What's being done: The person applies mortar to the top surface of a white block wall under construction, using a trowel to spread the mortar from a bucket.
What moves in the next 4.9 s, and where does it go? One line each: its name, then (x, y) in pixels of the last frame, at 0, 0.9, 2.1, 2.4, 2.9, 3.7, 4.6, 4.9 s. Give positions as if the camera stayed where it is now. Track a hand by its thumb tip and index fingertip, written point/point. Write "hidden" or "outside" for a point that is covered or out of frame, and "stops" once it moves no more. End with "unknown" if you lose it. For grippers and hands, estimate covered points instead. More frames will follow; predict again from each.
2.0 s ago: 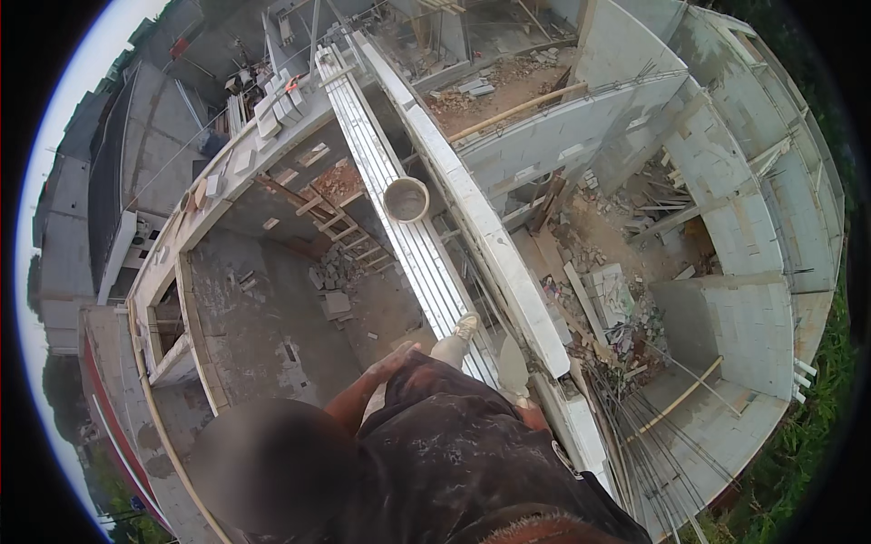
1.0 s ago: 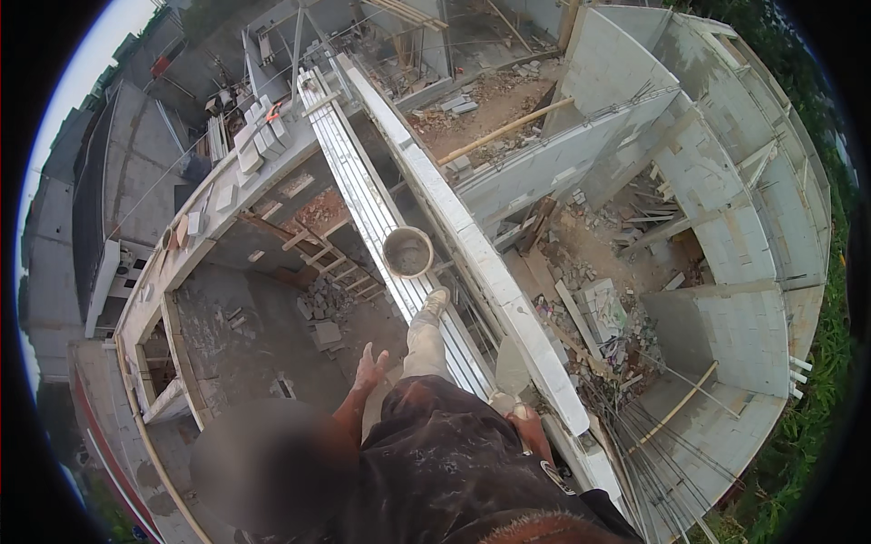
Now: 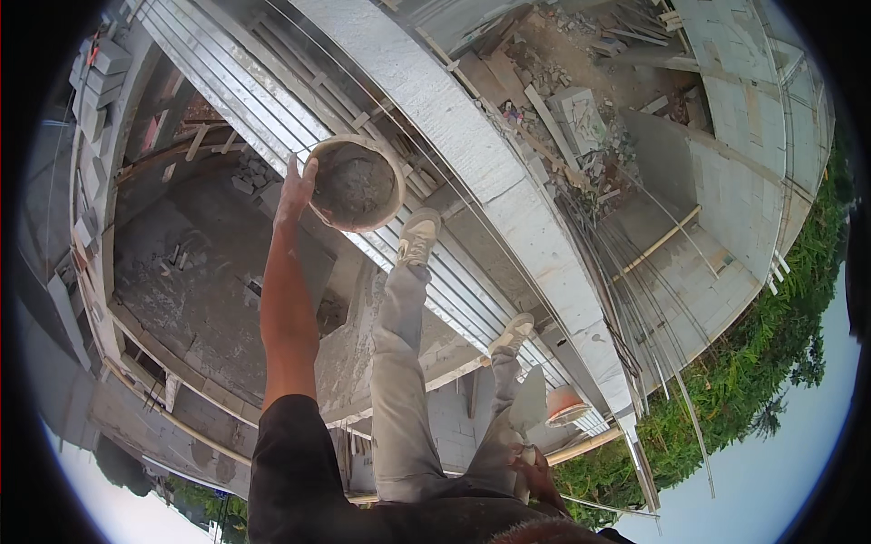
beige mortar bucket: (354, 184) (364, 189) (567, 446) (581, 447) (565, 427) (524, 359) (516, 371) (516, 371)
wooden-handled trowel: (527, 415) (505, 427) (483, 471) (449, 481) (451, 457) (521, 382) (513, 387) (491, 371)
left hand: (316, 160)/(293, 155) (375, 229)/(360, 226) (531, 419)/(520, 423) (544, 439)/(533, 433) (537, 417)/(532, 412) (555, 336)/(544, 329) (543, 366)/(530, 353) (537, 366)/(528, 355)
right hand: (515, 461)/(516, 448) (483, 463)/(485, 450) (478, 472)/(475, 464) (447, 482)/(440, 475) (447, 467)/(437, 457) (508, 384)/(511, 383) (493, 395)/(504, 393) (473, 376)/(480, 374)

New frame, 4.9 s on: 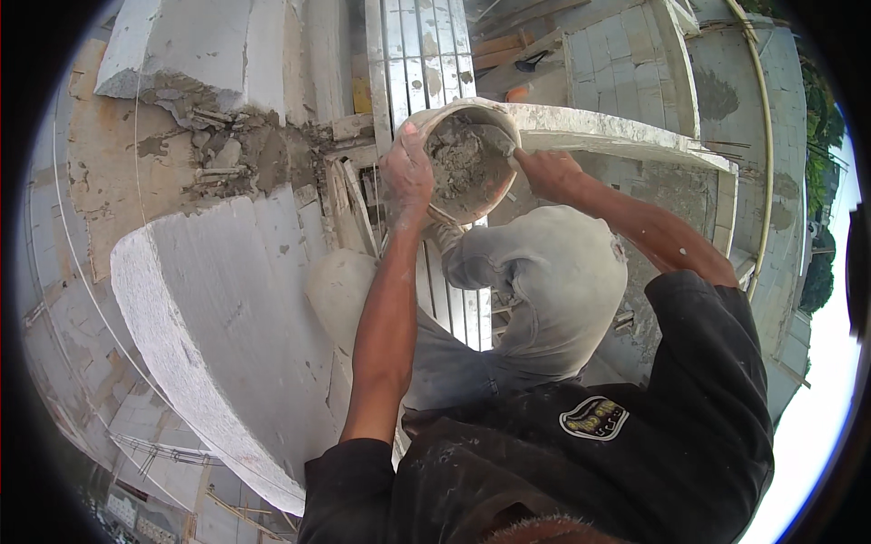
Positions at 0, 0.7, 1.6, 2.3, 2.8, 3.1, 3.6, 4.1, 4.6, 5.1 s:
wooden-handled trowel: (504, 144) (474, 206) (447, 184) (474, 176) (463, 182) (516, 131) (490, 185) (459, 167) (490, 139) (501, 155)
left hand: (412, 130)/(418, 139) (361, 141)/(381, 137) (368, 139)/(388, 134) (377, 129)/(389, 142) (379, 136)/(395, 149) (387, 129)/(401, 140) (391, 130)/(401, 142) (370, 135)/(387, 134) (399, 130)/(407, 140) (421, 131)/(428, 138)
right hand: (535, 181)/(524, 158) (497, 229)/(483, 215) (472, 185)/(448, 197) (509, 206)/(495, 178) (491, 196)/(475, 205) (557, 175)/(550, 151) (508, 224)/(503, 199) (485, 181)/(474, 190) (521, 182)/(508, 160) (524, 194)/(515, 170)

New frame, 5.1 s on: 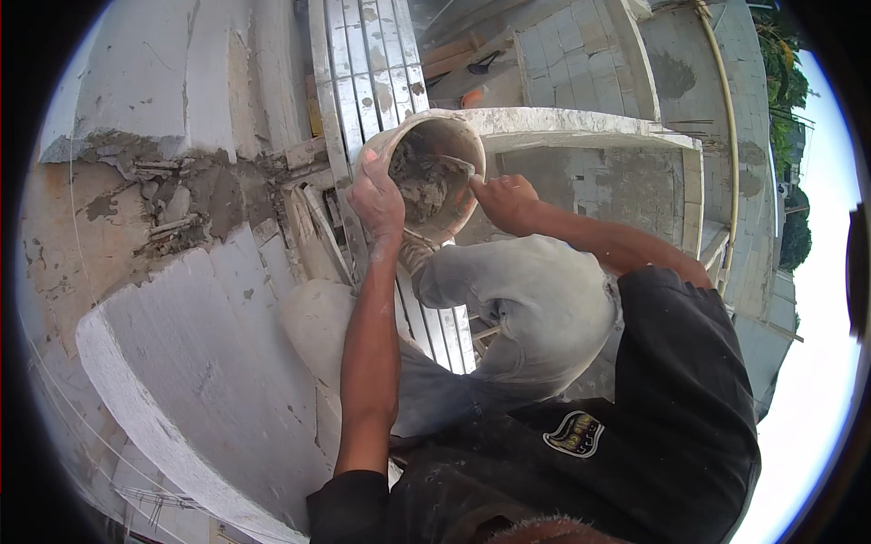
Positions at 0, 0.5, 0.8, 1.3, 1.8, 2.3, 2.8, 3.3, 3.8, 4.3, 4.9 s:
beige mortar bucket: (426, 174) (428, 186) (410, 178) (406, 168) (422, 173) (425, 177) (416, 172) (410, 174) (428, 170) (430, 172) (425, 177)
wooden-handled trowel: (460, 166) (471, 191) (431, 219) (478, 154) (474, 127) (466, 132) (427, 213) (433, 157) (448, 174) (441, 204) (452, 212)
left hand: (374, 152)/(382, 158) (381, 160)/(387, 167) (328, 164)/(349, 169) (327, 164)/(344, 164) (361, 153)/(367, 163) (366, 157)/(370, 163) (340, 163)/(355, 165) (333, 164)/(348, 172) (372, 147)/(378, 149) (376, 150)/(383, 154) (362, 159)/(368, 160)
right hand: (488, 203)/(476, 180) (502, 221)/(490, 200) (463, 250)/(448, 235) (513, 197)/(512, 181) (517, 182)/(498, 153) (518, 160)/(498, 140) (444, 232)/(433, 233) (469, 192)/(476, 198) (465, 191)/(473, 196) (474, 186)/(488, 207) (463, 243)/(465, 228)

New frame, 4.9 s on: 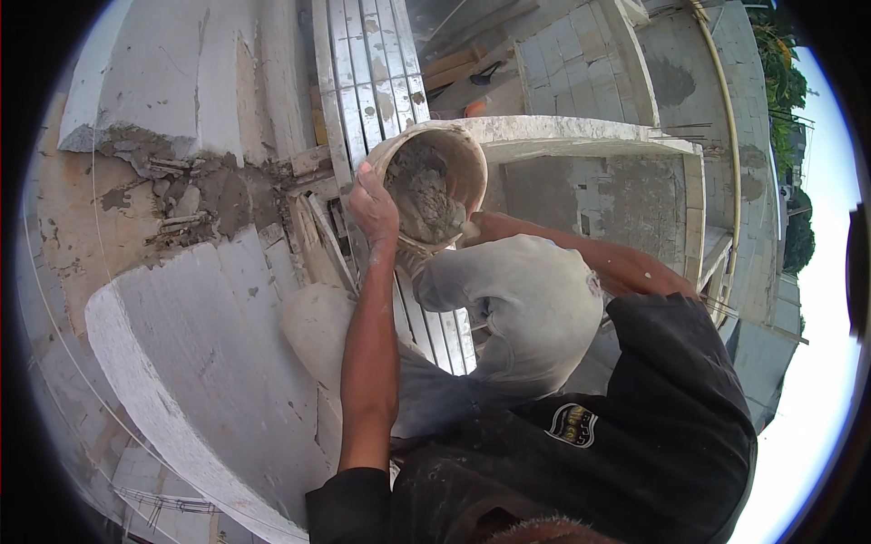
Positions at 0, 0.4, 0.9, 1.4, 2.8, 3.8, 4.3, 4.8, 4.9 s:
beige mortar bucket: (426, 184) (420, 181) (429, 179) (428, 188) (406, 178) stops
wooden-handled trowel: (452, 218) (437, 195) (451, 222) (460, 202) (429, 125) (554, 177) (322, 173) (214, 181) (220, 191)
left hand: (364, 164)/(370, 166) (347, 170)/(361, 178) (369, 153)/(375, 158) (378, 159)/(387, 166) unknown
right hand: (463, 248)/(465, 233) (465, 171)/(464, 204) (484, 227)/(497, 234) (494, 232)/(484, 210) (495, 164)/(474, 170) (460, 257)/(498, 224) (338, 269)/(353, 228) (281, 213)/(288, 173) (276, 233)/(282, 200)

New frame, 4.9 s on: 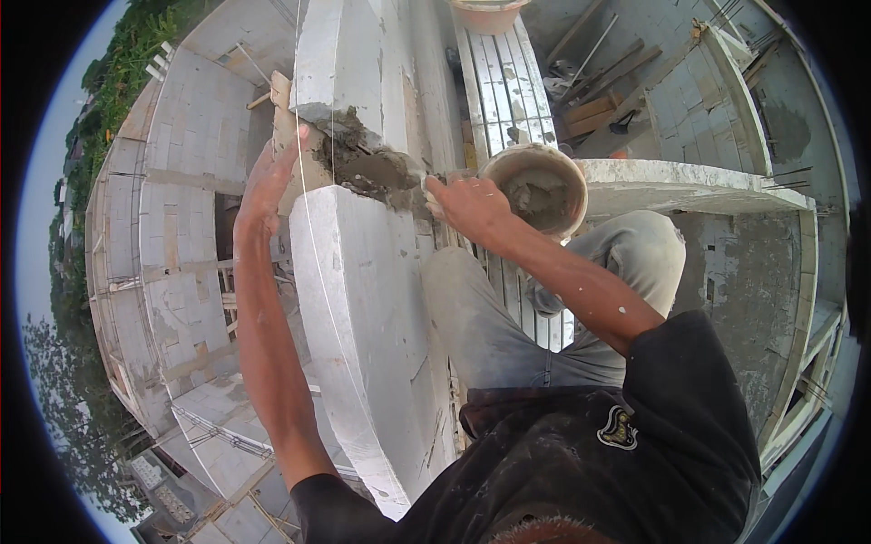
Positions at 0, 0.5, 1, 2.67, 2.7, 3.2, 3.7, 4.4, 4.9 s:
wooden-handled trowel: (397, 173) (404, 160) (404, 225) (549, 202) (549, 203) (552, 210) (529, 152) (425, 197) (419, 173)
left hand: (307, 130)/(282, 142) (325, 124)/(277, 126) (309, 124)/(270, 127) (321, 132)/(268, 134) (320, 132)/(268, 134) (327, 132)/(273, 124) (318, 130)/(270, 134) (305, 129)/(269, 127) (306, 133)/(272, 131)
right hand: (433, 209)/(440, 188) (440, 201)/(447, 179) (427, 224)/(416, 253) (575, 211)/(567, 199) (577, 213)/(568, 200) (578, 221)/(581, 213) (558, 169)/(553, 182) (418, 263)/(437, 242) (452, 185)/(469, 178)

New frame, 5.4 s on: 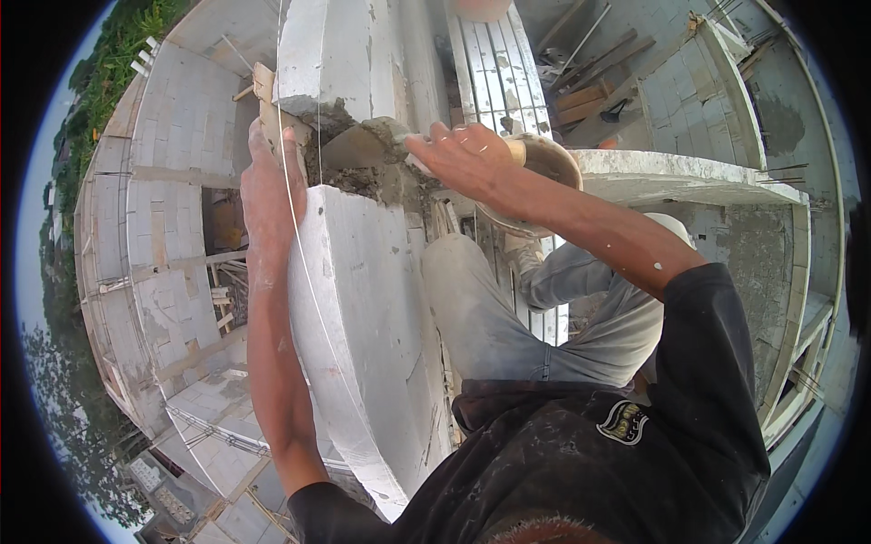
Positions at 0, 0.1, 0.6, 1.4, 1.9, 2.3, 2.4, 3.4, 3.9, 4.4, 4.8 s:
wooden-handled trowel: (384, 141) (380, 134) (367, 140) (413, 237) (565, 149) (545, 188) (545, 200) (564, 168) (510, 194) (392, 199) (465, 138)
right hand: (428, 156)/(429, 144) (427, 154)/(423, 143) (418, 164)/(409, 149) (431, 243)/(434, 269) (587, 164)/(585, 153) (566, 200)/(565, 196) (570, 206)/(569, 204) (596, 186)/(599, 182) (559, 221)/(525, 223) (375, 262)/(395, 242) (516, 152)/(516, 136)

